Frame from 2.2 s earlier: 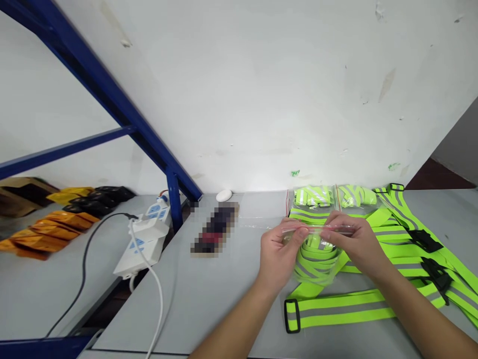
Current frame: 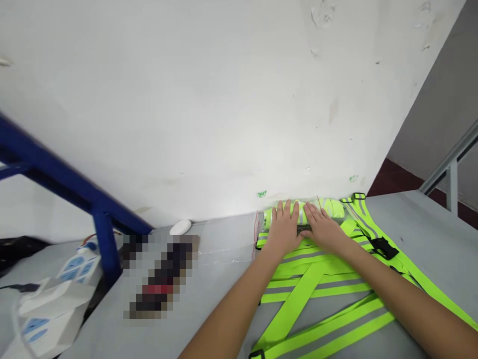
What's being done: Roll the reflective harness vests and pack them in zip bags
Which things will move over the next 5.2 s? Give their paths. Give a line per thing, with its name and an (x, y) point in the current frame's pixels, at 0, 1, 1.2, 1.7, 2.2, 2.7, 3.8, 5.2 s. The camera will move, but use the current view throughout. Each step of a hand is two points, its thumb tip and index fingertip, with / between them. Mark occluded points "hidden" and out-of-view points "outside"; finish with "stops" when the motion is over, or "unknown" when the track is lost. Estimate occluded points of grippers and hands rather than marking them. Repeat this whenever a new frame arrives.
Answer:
neon reflective harness vest: (340, 304) (354, 287) (353, 287) (351, 296) (354, 292) (360, 290) (359, 286) (400, 265)
left hand: (306, 231)/(298, 204) (369, 244)/(388, 232) (370, 244)/(388, 227) (376, 246)/(386, 239) (389, 256)/(402, 252) (390, 261)/(406, 262) (390, 261)/(406, 258) (372, 179)/(369, 182)
right hand: (300, 231)/(302, 208) (395, 277)/(394, 266) (397, 280)/(399, 269) (415, 278)/(413, 287) (422, 277)/(416, 286) (420, 269)/(420, 284) (420, 275)/(417, 288) outside

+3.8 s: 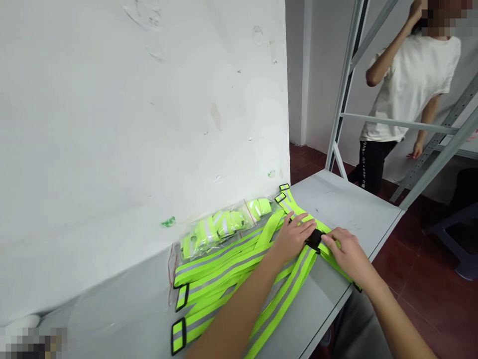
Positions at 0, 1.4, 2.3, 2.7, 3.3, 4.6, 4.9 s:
neon reflective harness vest: (284, 271) (298, 240) (303, 254) (304, 258) (284, 267) (286, 275) (276, 290)
left hand: (309, 235)/(318, 227) (282, 172)/(282, 175) (337, 232)/(337, 225) (328, 225)/(327, 217) (337, 252)/(331, 247) (273, 334)/(264, 283) (288, 318)/(260, 257)
right hand: (322, 237)/(326, 247) (375, 238)/(378, 233) (375, 238)/(374, 243) (359, 238)/(356, 226) (315, 214)/(319, 216) (309, 207)/(324, 208) (287, 220)/(311, 212)

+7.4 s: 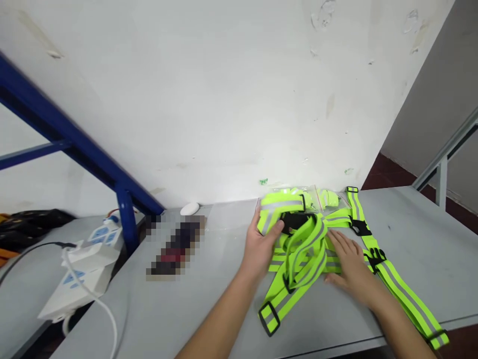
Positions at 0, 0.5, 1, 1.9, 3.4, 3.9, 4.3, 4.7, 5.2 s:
neon reflective harness vest: (295, 239) (189, 228) (310, 249) (312, 264) (309, 254) (304, 245) (300, 246) (296, 247) (296, 244)
left hand: (281, 219)/(266, 204) (180, 195)/(174, 180) (324, 236)/(310, 207) (223, 325)/(258, 283) (282, 251)/(273, 229) (294, 254)/(292, 237) (354, 310)/(349, 269) (345, 282)/(341, 281) (332, 269)/(338, 246)
right hand: (325, 270)/(326, 235) (340, 240)/(342, 219) (323, 243)/(326, 218) (340, 239)/(344, 216) (350, 182)/(355, 181) (329, 201)/(333, 196) (333, 239)/(330, 231) (335, 244)/(323, 234) (347, 251)/(342, 250)

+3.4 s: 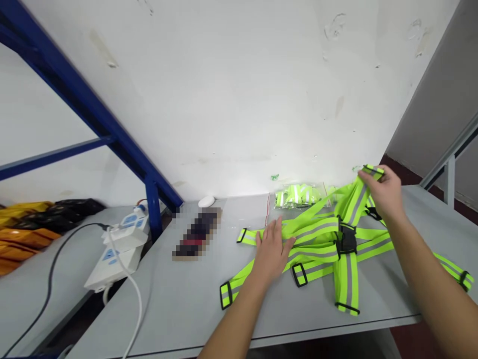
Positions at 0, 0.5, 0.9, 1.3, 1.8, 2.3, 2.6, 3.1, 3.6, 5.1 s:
neon reflective harness vest: (317, 239) (312, 234) (309, 233) (305, 235) (304, 232) (304, 234) (304, 234) (302, 234) stops
left hand: (292, 237)/(283, 218) (304, 238)/(302, 224) (359, 291)/(354, 256) (351, 266)/(347, 266) (339, 254)/(345, 234) (344, 257)/(349, 240) (338, 255)/(348, 239) (344, 258)/(346, 222) (339, 250)/(350, 236) (332, 244)/(338, 230)
right hand: (357, 173)/(362, 174) (337, 194)/(339, 189) (340, 226)/(337, 220) (341, 233)/(330, 224) (353, 240)/(349, 238) (367, 260)/(354, 251) (368, 285)/(360, 276) (341, 217)/(343, 214) (335, 217)/(341, 215) (341, 235)/(345, 211)

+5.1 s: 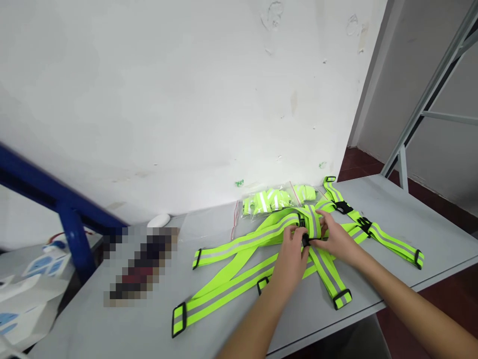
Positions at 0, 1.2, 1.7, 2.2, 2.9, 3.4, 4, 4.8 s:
neon reflective harness vest: (269, 241) (284, 246) (288, 241) (289, 242) (282, 241) stops
left hand: (304, 248)/(308, 233) (313, 203)/(310, 207) (295, 174)/(290, 183) (309, 182)/(294, 171) (333, 260)/(343, 255) (333, 259)/(338, 250) (350, 297)/(353, 281) (345, 269)/(345, 266)
right hand: (312, 237)/(315, 211) (306, 228)/(310, 232) (312, 221)/(322, 203) (317, 215)/(331, 226) (322, 221)/(315, 220) (319, 220)/(322, 227) (320, 215)/(322, 221) (321, 214)/(321, 223)

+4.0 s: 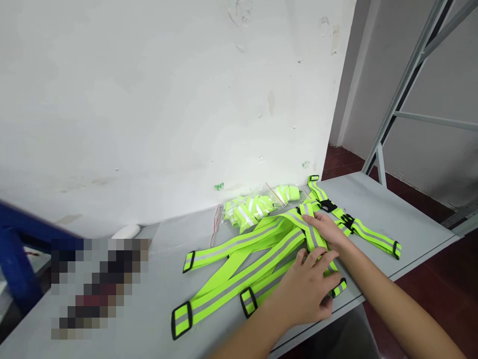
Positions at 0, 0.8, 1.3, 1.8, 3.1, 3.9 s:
neon reflective harness vest: (265, 247) (264, 245) (263, 246) (261, 247) (259, 265) (256, 236)
left hand: (332, 295)/(336, 279) (328, 268)/(327, 265) (321, 260)/(321, 260) (300, 241)/(303, 232) (295, 225)/(282, 215) (258, 218)/(248, 212)
right hand: (302, 215)/(305, 221) (303, 214)/(304, 223) (302, 214)/(303, 221) (297, 227)/(291, 217) (296, 233)/(283, 234) (280, 193)/(284, 194)

